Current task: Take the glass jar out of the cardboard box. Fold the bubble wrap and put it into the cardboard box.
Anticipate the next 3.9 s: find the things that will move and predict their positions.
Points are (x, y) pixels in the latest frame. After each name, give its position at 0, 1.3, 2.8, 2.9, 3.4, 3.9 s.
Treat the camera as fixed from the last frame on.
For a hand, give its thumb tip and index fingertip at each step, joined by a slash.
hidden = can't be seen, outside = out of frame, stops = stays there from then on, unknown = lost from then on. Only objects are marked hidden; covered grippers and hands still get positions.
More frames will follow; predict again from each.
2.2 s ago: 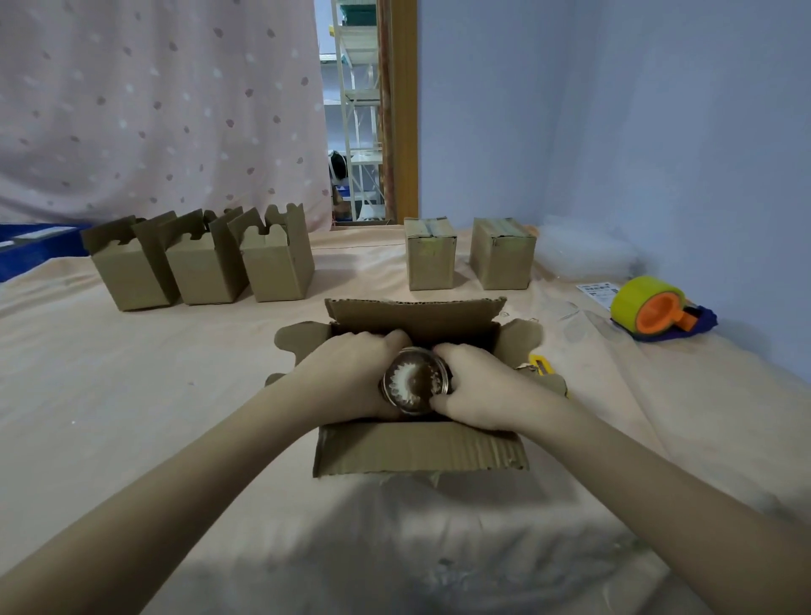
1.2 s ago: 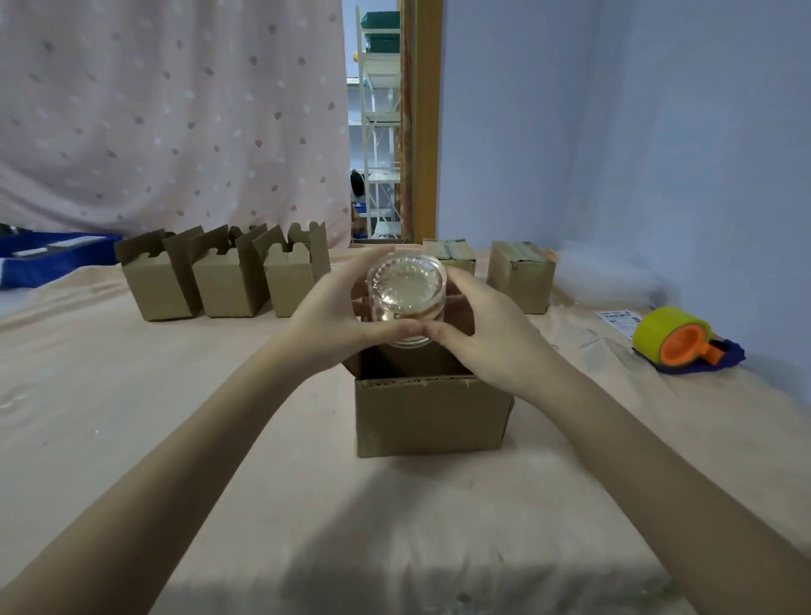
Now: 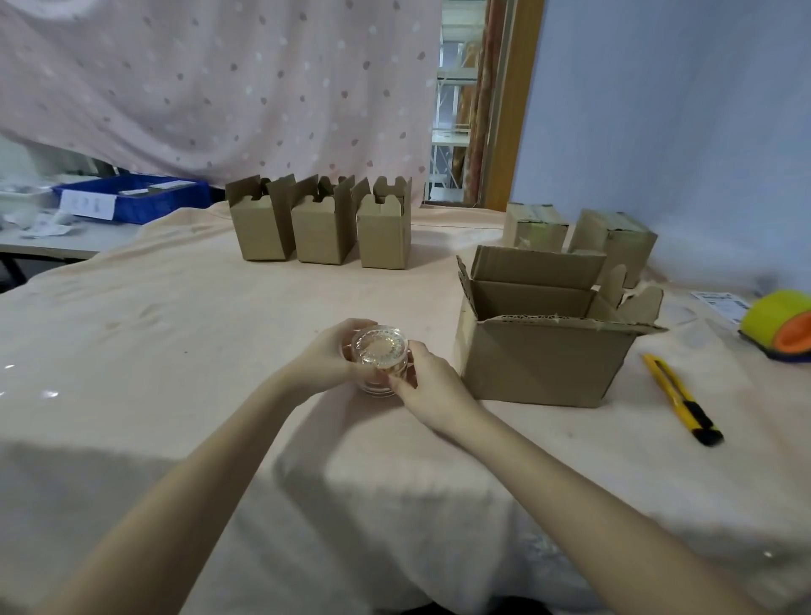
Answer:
open cardboard box with tape remnants: (542, 336) (545, 337) (491, 272) (487, 259) (474, 223) (474, 224)
left hand: (386, 384)/(381, 333) (489, 364)/(470, 311) (501, 282)/(469, 260) (494, 262)/(464, 244) (478, 225)/(456, 213) (457, 233)/(430, 227)
right hand: (385, 374)/(400, 359) (570, 371)/(604, 349) (548, 311)/(533, 296) (539, 295)/(525, 283) (489, 250)/(487, 244) (487, 259)/(489, 257)

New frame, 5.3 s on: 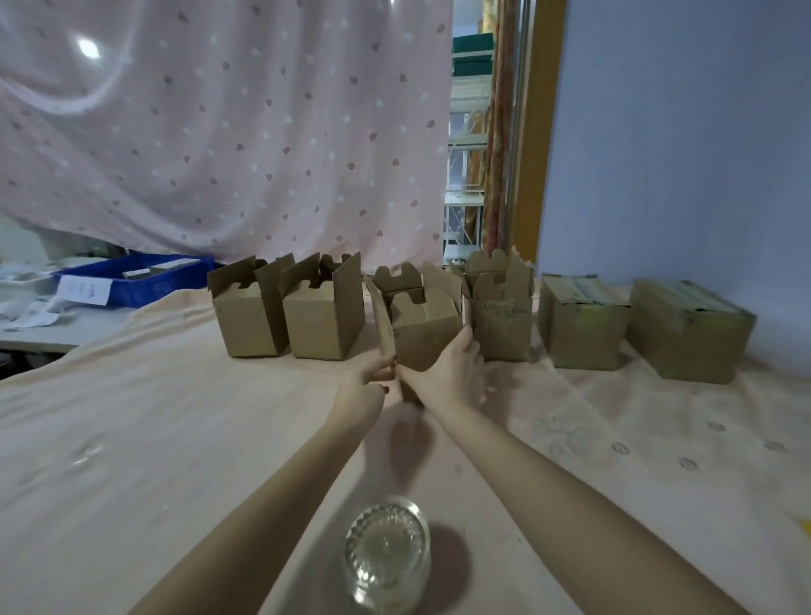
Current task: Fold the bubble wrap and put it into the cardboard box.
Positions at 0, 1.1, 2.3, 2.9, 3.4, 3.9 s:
clear glass jar: (387, 555) (395, 575) outside stops
open plain cardboard box: (422, 332) (592, 486) (575, 481) (555, 471) (546, 456) (527, 453)
left hand: (368, 395)/(396, 356) (423, 601)/(386, 469) (655, 583)/(600, 474) outside/(523, 466) outside/(582, 483) (610, 593)/(593, 395)
right hand: (392, 364)/(463, 328) outside/(728, 465) outside/(797, 551) outside outside/(741, 451) (686, 462)/(664, 408)

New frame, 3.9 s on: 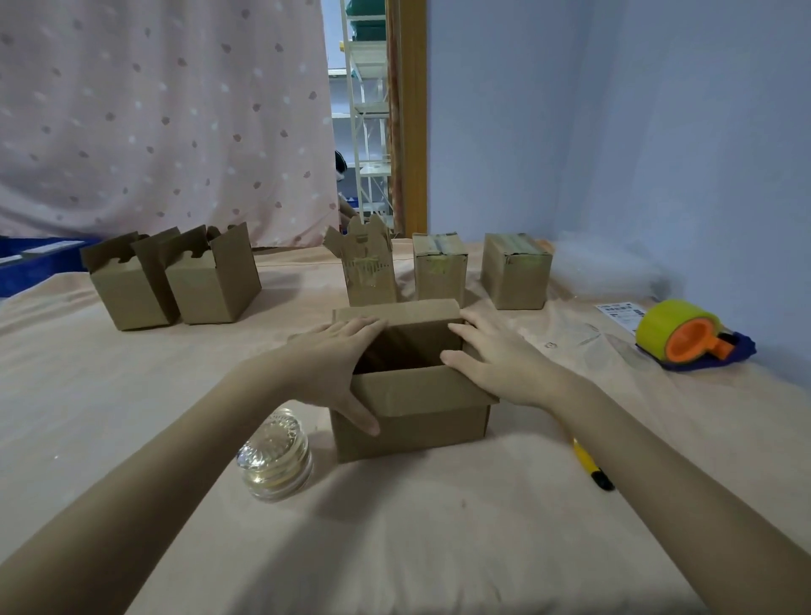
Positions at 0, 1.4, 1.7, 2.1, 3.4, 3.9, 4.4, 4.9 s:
open plain cardboard box: (409, 384) (335, 375) stops
clear bubble wrap sheet: hidden hidden hidden hidden (632, 199) (641, 201) (661, 156) (810, 10)
clear bubble wrap sheet: hidden hidden hidden hidden hidden hidden (681, 195) outside
left hand: (383, 430)/(391, 313) (601, 313)/(594, 311) (587, 300)/(584, 295) (575, 299)/(574, 292) (625, 242)/(606, 236) (679, 196)/(642, 218) (647, 200)/(638, 181) (784, 78)/(764, 44)
right hand: (441, 347)/(446, 318) (647, 277)/(643, 265) (617, 264)/(622, 252) (591, 269)/(595, 262) (678, 209)/(671, 213) (670, 226)/(663, 228) (737, 205)/(743, 209) outside

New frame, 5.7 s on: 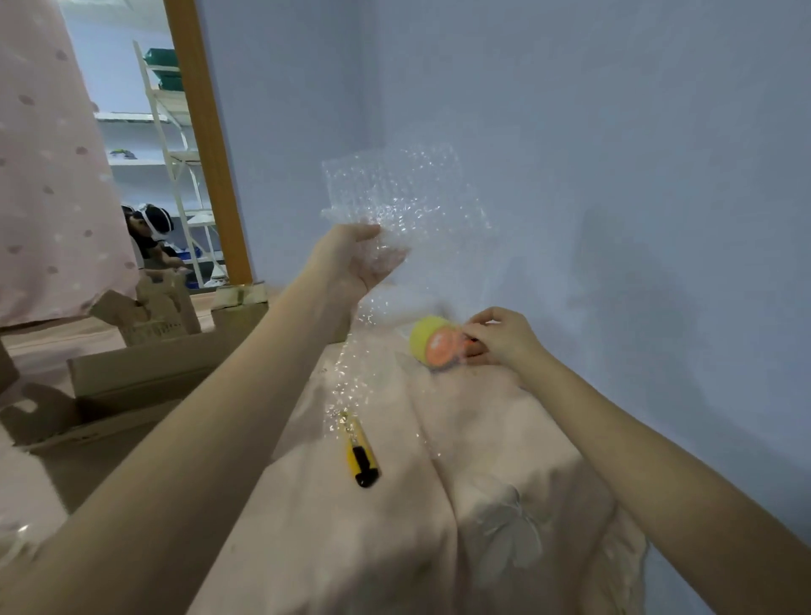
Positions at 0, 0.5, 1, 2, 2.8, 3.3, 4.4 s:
clear bubble wrap sheet: (403, 209) (452, 408) (455, 419) (403, 382) (226, 485) (145, 512) (173, 578)
clear bubble wrap sheet: (399, 342) (461, 428) (457, 435) stops
left hand: (383, 239)/(382, 236) (430, 414)/(411, 410) (418, 416)/(390, 396) (353, 382)/(369, 369) (217, 510)/(204, 388) (32, 520)/(52, 508) outside/(79, 561)
right hand: (461, 328)/(468, 328) (549, 391)/(539, 389) (497, 413)/(498, 419) (439, 358)/(446, 355) (238, 468)/(223, 460) (193, 542)/(246, 461) (212, 526)/(260, 513)

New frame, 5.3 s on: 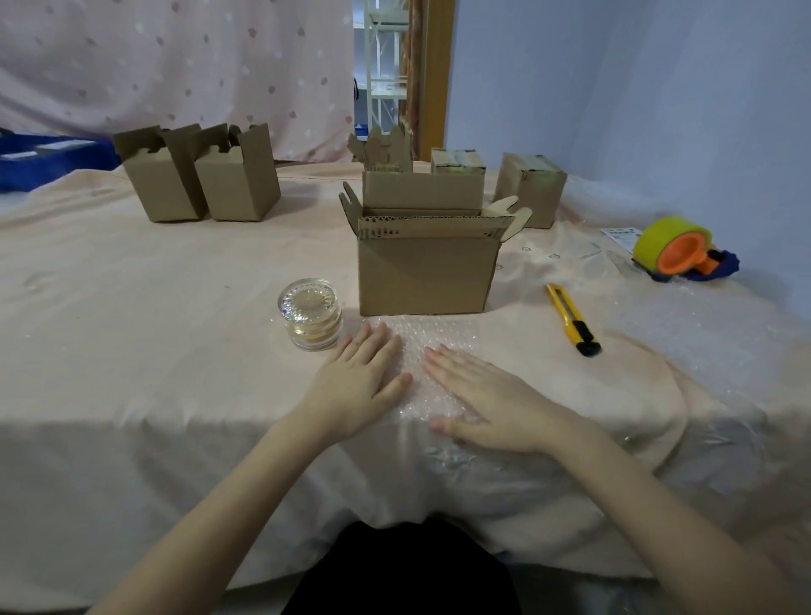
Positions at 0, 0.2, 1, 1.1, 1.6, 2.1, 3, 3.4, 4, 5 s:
open plain cardboard box: (426, 251) (426, 251) (426, 251) (426, 251) (426, 251) (426, 251) (426, 251) (426, 253) (448, 255) (426, 261)
clear bubble wrap sheet: (418, 368) (416, 371) (407, 384) (405, 374) (404, 359) (404, 360) (396, 262) (391, 122) (420, 201) (416, 228)
left hand: (411, 378)/(401, 327) (409, 432)/(401, 352) (394, 430)/(390, 390) (405, 426)/(387, 393) (368, 334)/(349, 351) (383, 350)/(382, 347) (392, 278)/(364, 277) (402, 117)/(372, 92) (413, 212)/(397, 193) (384, 241)/(387, 231)
right hand: (432, 422)/(419, 352) (435, 428)/(425, 356) (445, 398)/(455, 401) (448, 383)/(449, 388) (445, 343)/(455, 347) (409, 370)/(405, 336) (455, 244)/(456, 204) (471, 238)/(459, 219) (464, 299)/(464, 299) (425, 274)/(423, 215)

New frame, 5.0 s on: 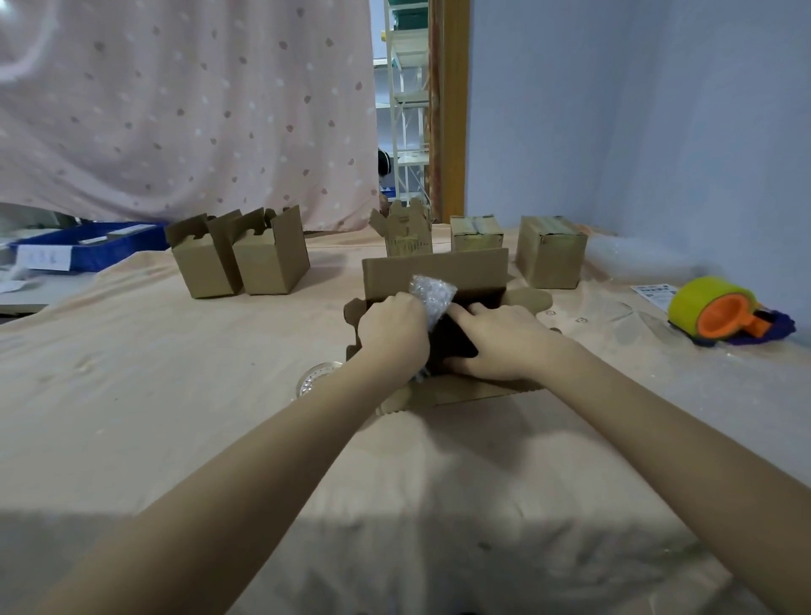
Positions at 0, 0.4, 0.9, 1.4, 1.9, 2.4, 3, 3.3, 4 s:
open plain cardboard box: (444, 336) (446, 327) (440, 320) (446, 326) (448, 324) (445, 331) (444, 329) (444, 330) (447, 353)
clear bubble wrap sheet: (430, 308) (431, 309) (422, 322) (424, 314) (422, 322) (430, 322) (415, 328) (416, 325) (412, 330)
left hand: (397, 324)/(401, 312) (413, 317)/(406, 317) (426, 312)/(411, 333) (396, 299)/(393, 298) (401, 312)/(394, 297) (411, 342)/(395, 344) (409, 355)/(397, 341) (410, 356)/(387, 355) (347, 395)/(383, 372)
right hand: (441, 354)/(437, 293) (449, 329)/(469, 306) (432, 327)/(444, 329) (384, 345)/(401, 343) (413, 355)/(406, 363) (428, 367)/(435, 378) (419, 366)/(431, 376) (421, 369)/(432, 376) (429, 366)/(410, 336)

